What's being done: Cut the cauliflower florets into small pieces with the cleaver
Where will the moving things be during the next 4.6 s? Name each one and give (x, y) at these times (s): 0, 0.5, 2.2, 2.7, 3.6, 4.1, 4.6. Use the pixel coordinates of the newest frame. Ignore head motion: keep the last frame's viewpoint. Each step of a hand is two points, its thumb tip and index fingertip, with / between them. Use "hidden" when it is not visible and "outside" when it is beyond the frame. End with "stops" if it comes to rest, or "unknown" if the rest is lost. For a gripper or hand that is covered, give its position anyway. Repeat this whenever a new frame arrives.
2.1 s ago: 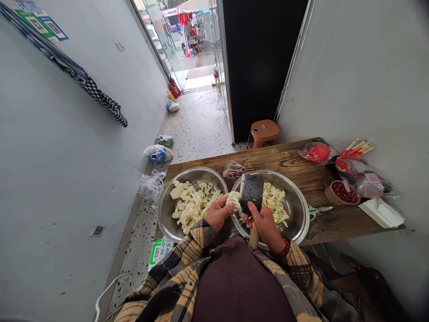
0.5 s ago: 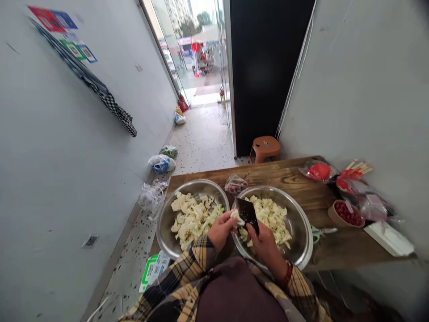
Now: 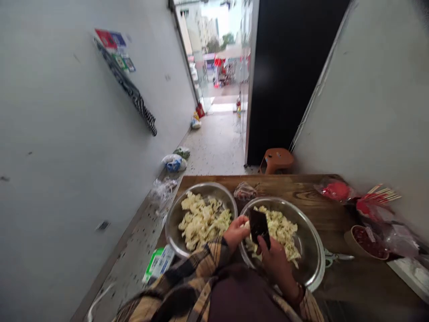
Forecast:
cleaver with wooden handle: (259, 229) (289, 233) hidden (208, 240) (205, 222) (265, 237) (246, 231)
small cauliflower floret: (247, 224) (261, 234) hidden hidden hidden hidden hidden
small cauliflower piece: hidden hidden (202, 231) (198, 241) (186, 223) (239, 211) hidden
left hand: (254, 232)/(252, 227) (258, 234)/(257, 222) (201, 231)/(206, 236) (197, 248)/(199, 253) (192, 217)/(190, 220) (239, 219)/(240, 207) (204, 202)/(207, 201)
right hand: (262, 238)/(261, 251) (284, 238)/(286, 246) unknown

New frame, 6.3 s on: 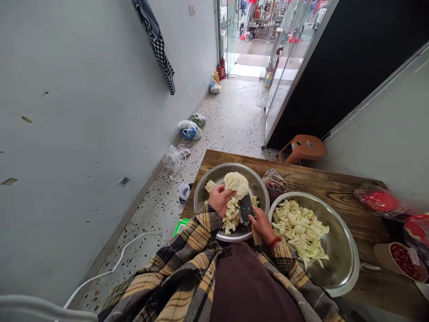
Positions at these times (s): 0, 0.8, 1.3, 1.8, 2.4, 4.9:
cleaver with wooden handle: hidden (259, 221) (251, 216) (248, 215) (246, 215) hidden
large cauliflower floret: (236, 184) (252, 192) (251, 194) (257, 192) (249, 194) (252, 196)
left hand: (234, 189)/(228, 188) (259, 209)/(254, 200) (249, 201)/(245, 195) (247, 205)/(247, 194) (246, 200)/(244, 193) (247, 203)/(245, 190)

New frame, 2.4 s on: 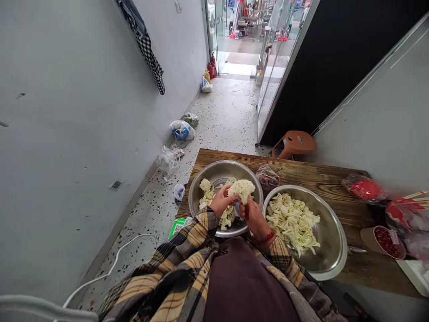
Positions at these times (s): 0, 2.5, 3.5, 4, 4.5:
left hand: (239, 195)/(237, 188) (240, 198)/(238, 185) (245, 202)/(246, 185) (244, 202)/(241, 186) (241, 200)/(238, 189)

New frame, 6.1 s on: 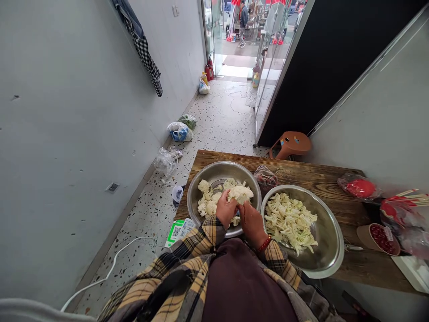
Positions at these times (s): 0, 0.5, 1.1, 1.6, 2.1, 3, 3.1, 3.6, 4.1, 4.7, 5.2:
cleaver with wooden handle: (240, 211) (240, 211) (240, 211) (239, 208) (239, 205) (239, 207) (239, 207) (250, 198) (224, 204) (267, 188) (263, 204)
large cauliflower floret: (241, 194) (243, 194) (242, 192) (240, 193) (247, 194) (223, 197) (223, 198) (224, 198) (226, 194) (227, 194) (243, 200)
left hand: (239, 198)/(236, 191) (239, 204)/(237, 190) (234, 197)/(234, 193) (240, 199)/(237, 192) (223, 189)/(221, 181) (224, 201)/(222, 196) (223, 203)/(222, 194) (226, 203)/(224, 198) (232, 205)/(232, 202) (226, 194)/(229, 185) (245, 200)/(247, 197)
right hand: (240, 206)/(239, 211) (246, 200)/(239, 208) (244, 203)/(241, 209) (242, 198)/(238, 206) (253, 195)/(251, 208) (241, 213)/(242, 206) (243, 214)/(242, 207) (250, 215)/(250, 209) (237, 209)/(230, 202) (264, 199)/(262, 205) (260, 213)/(260, 221)

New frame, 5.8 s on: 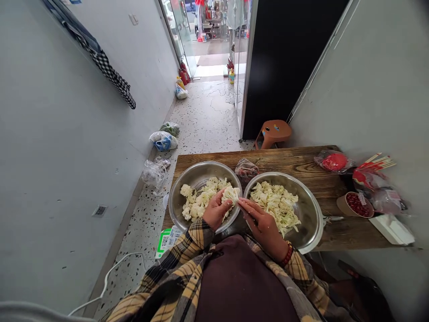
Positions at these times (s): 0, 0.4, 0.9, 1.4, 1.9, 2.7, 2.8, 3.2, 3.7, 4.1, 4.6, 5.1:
cleaver with wooden handle: (245, 208) (249, 211) (262, 212) (277, 207) (298, 208) (290, 211) (290, 211) (288, 208) (276, 203) (260, 211) (296, 201) (292, 200)
large cauliflower floret: (231, 195) (243, 197) (251, 200) (259, 203) (259, 203) (263, 202) (264, 202) (265, 202) (263, 200) (263, 200) (257, 204) hidden
left hand: (231, 200)/(232, 189) (246, 206)/(244, 193) (255, 209)/(251, 196) (262, 212)/(259, 198) (260, 208)/(259, 195) (267, 210)/(263, 194) (269, 210)/(265, 194) (269, 211)/(266, 194) (271, 211)/(266, 195) (273, 213)/(266, 198) (264, 203)/(259, 195) (224, 196)/(223, 195)
right hand: (248, 216)/(238, 202) (260, 221)/(250, 202) (262, 215)/(257, 206) (277, 214)/(273, 220) (295, 214)/(290, 218) (286, 219)/(276, 223) (286, 218)/(275, 219) (283, 215)/(273, 213) (277, 214)/(269, 209) (271, 222)/(264, 204) (293, 208)/(288, 214) (287, 208)/(286, 213)

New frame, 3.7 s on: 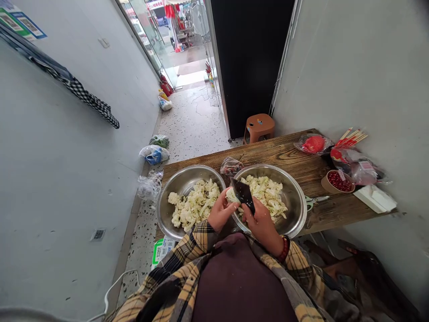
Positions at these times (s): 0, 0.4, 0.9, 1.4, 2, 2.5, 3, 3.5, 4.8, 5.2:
cleaver with wooden handle: (243, 196) (232, 206) (269, 190) (267, 190) (242, 201) (227, 206) (217, 212) (210, 210) (182, 222) (184, 222)
medium cauliflower floret: hidden hidden hidden hidden hidden hidden (193, 206) (175, 203) (177, 208) (181, 209)
left hand: (238, 204)/(236, 190) (242, 206)/(237, 193) (238, 198)/(234, 191) (206, 198)/(206, 197) (206, 209)/(210, 206) (187, 202)/(190, 195) (192, 213)/(193, 202) (175, 208)/(173, 201) (177, 214)/(179, 200) (181, 215)/(182, 212)
right hand: (243, 206)/(239, 203) (244, 215)/(235, 198) (266, 197)/(265, 204) (263, 198)/(265, 203) (240, 208)/(244, 215) (225, 215)/(230, 222) (214, 221)/(219, 229) (207, 219)/(212, 226) (199, 220)/(185, 214) (198, 217)/(190, 216)

